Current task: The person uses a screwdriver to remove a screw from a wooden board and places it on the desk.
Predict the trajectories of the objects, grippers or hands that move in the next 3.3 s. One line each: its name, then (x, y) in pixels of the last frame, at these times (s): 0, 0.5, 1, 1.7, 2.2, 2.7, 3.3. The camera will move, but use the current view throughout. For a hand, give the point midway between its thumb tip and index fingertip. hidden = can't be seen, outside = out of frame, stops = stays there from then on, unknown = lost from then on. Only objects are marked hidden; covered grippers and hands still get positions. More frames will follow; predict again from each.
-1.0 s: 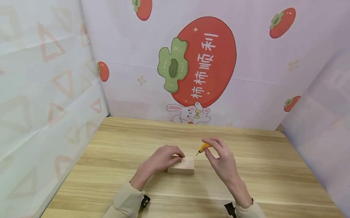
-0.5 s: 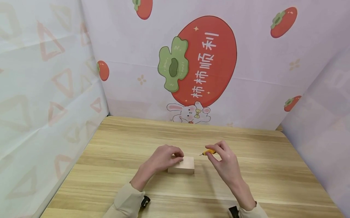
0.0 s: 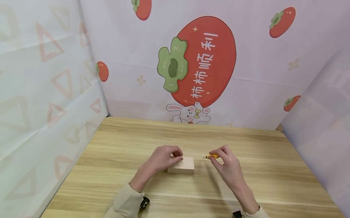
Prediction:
yellow-handled screwdriver: (212, 156) (211, 161) (208, 167) stops
small metal screw: (181, 160) (180, 160) (177, 161) (174, 163) (168, 169) (165, 177) (165, 183)
left hand: (182, 159) (181, 158) (179, 158) (176, 161) (171, 168) (167, 177) (166, 186)
right hand: (210, 159) (211, 165) (207, 173) (206, 177) stops

